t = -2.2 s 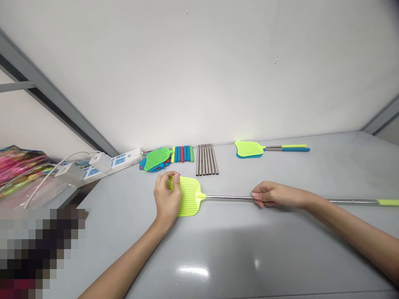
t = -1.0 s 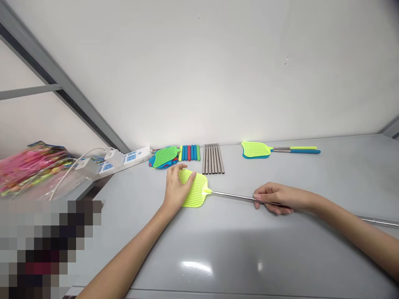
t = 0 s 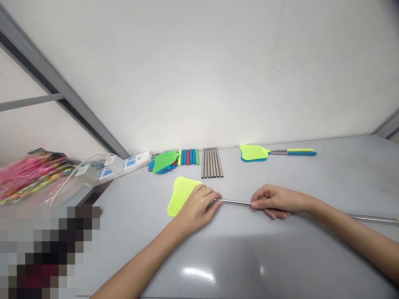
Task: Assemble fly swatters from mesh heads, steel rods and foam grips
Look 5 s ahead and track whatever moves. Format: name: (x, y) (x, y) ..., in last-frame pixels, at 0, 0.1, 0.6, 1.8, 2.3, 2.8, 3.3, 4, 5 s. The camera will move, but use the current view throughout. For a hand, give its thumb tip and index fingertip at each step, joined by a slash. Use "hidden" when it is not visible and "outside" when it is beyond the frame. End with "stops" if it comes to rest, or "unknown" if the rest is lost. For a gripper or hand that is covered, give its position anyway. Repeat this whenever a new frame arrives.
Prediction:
left hand: (221, 202)/(223, 201) (221, 203)/(222, 203) (222, 208)/(218, 211) (215, 203)/(205, 214) (215, 205)/(205, 214) (216, 208)/(207, 215) (217, 207)/(207, 215) (217, 205)/(211, 207) (186, 177)/(187, 176)
right hand: (253, 206)/(258, 213) (254, 206)/(257, 214) (254, 208)/(258, 214) (261, 192)/(272, 200) (260, 192)/(270, 203) (261, 199)/(272, 212) (258, 201)/(267, 212) (261, 208)/(270, 212) (260, 205)/(269, 211)

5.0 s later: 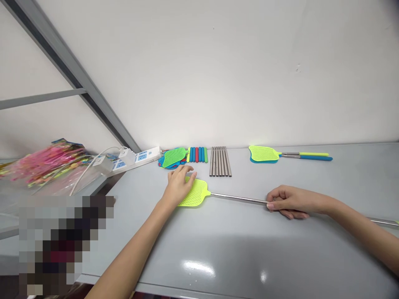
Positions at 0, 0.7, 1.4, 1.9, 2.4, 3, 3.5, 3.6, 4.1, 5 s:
neon yellow fly swatter with extended steel rod: (256, 201) (256, 200) (255, 199) (258, 204) (261, 215) (259, 216) (257, 213) (258, 212) (263, 210) (261, 209)
left hand: (195, 173)/(195, 173) (215, 189)/(217, 185) (219, 202)/(215, 209) (224, 214)/(218, 222) (227, 220)/(222, 228) (227, 217)/(220, 225) (229, 212)/(222, 221) (230, 214)/(224, 220) (228, 212)/(236, 212) (227, 210)/(234, 213)
right hand: (270, 207)/(278, 214) (270, 205)/(278, 214) (268, 200)/(274, 207) (269, 202)/(284, 208) (269, 211)/(280, 225) (266, 213)/(274, 229) (268, 218)/(267, 222) (270, 217)/(269, 223) (276, 214)/(280, 222) (273, 214)/(276, 223)

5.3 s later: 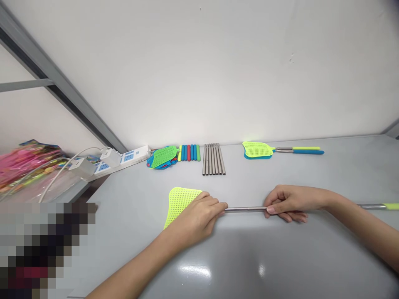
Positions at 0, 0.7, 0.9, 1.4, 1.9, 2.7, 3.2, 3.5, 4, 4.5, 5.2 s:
neon yellow fly swatter with extended steel rod: (257, 208) (252, 208) (252, 207) (255, 220) (252, 219) (255, 211) (252, 213) (252, 213) (254, 220) (253, 226) (253, 214)
left hand: (221, 213)/(229, 213) (220, 211)/(217, 221) (220, 211)/(216, 220) (223, 219)/(222, 228) (226, 219)/(220, 229) (225, 216)/(218, 225) (224, 215)/(212, 229) (223, 216)/(212, 229) (223, 220)/(216, 230) (225, 223)/(216, 232) (223, 216)/(214, 225)
right hand: (270, 213)/(272, 222) (261, 205)/(271, 216) (260, 206)/(270, 218) (260, 218)/(273, 233) (260, 224)/(267, 234) (265, 212)/(275, 222) (261, 214)/(272, 223) (261, 212)/(272, 222) (263, 221)/(280, 233) (260, 225)/(274, 238) (261, 221)/(267, 224)

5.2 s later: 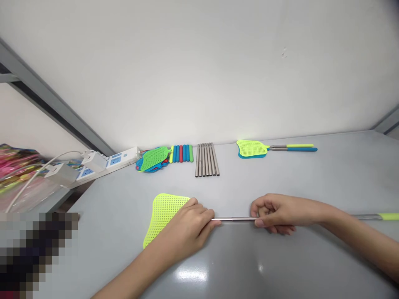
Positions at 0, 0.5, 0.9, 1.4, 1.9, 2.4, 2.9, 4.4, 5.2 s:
neon yellow fly swatter with extended steel rod: (247, 218) (246, 216) (246, 221) (249, 224) (248, 220) (251, 212) (250, 206) (251, 209) (251, 214)
left hand: (217, 222)/(207, 232) (214, 220)/(205, 231) (217, 223)/(208, 235) (221, 224)/(211, 235) (221, 223)/(210, 234) (217, 215)/(206, 225) (211, 213)/(203, 221) (211, 215)/(200, 225) (213, 219)/(202, 229)
right hand: (257, 226)/(262, 227) (256, 219)/(269, 228) (255, 222)/(268, 237) (255, 223)/(268, 241) (255, 219)/(261, 236) (263, 218)/(267, 219) (263, 210)/(271, 214) (261, 205)/(278, 216) (262, 212)/(274, 226)

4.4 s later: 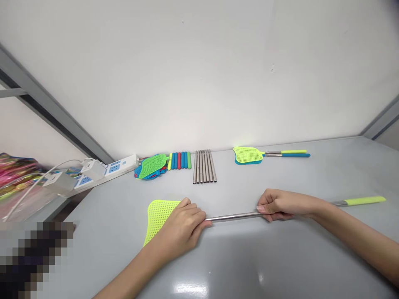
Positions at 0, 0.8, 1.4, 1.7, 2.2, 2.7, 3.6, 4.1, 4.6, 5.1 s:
neon yellow fly swatter with extended steel rod: (248, 215) (248, 220) (247, 220) (246, 218) (245, 208) (243, 203) (240, 209) (243, 210) (245, 214) (246, 214)
left hand: (209, 222)/(198, 232) (211, 225)/(200, 236) (210, 226)/(210, 228) (210, 223)/(211, 227) (216, 231)/(227, 217) (222, 230)/(230, 227) (185, 196)/(193, 199) (190, 196)/(198, 194) (193, 200)/(206, 200) (195, 200)/(209, 199)
right hand: (257, 210)/(274, 221) (258, 218)/(271, 231) (258, 216)/(263, 231) (257, 214)/(262, 229) (253, 205)/(257, 220) (254, 209)/(257, 216) (253, 215)/(259, 222) (254, 212)/(265, 223) (256, 216)/(272, 228) (255, 215)/(268, 228)

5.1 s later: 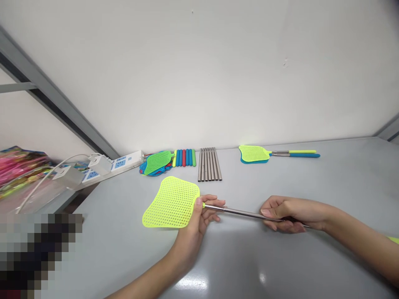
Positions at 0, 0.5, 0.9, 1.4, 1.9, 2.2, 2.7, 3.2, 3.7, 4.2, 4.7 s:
neon yellow fly swatter with extended steel rod: (252, 214) (251, 212) (250, 211) (246, 210) (248, 210) (250, 212) (254, 218) (253, 218) (249, 216) (246, 216) (243, 215)
left hand: (201, 198)/(215, 198) (202, 197)/(214, 194) (202, 198)/(213, 197) (197, 194)/(206, 193) (198, 194)/(212, 191) (201, 197)/(215, 192) (205, 200)/(221, 198) (208, 202)/(224, 202) (206, 199)/(218, 201) stops
right hand: (262, 215)/(275, 229) (259, 211)/(269, 229) (259, 210)/(268, 229) (256, 216)/(264, 219) (257, 216)/(271, 226) (258, 214)/(273, 227) (262, 220)/(280, 230) (262, 220)/(273, 232) (256, 214)/(262, 233) (254, 222)/(252, 223) (251, 221)/(251, 229)

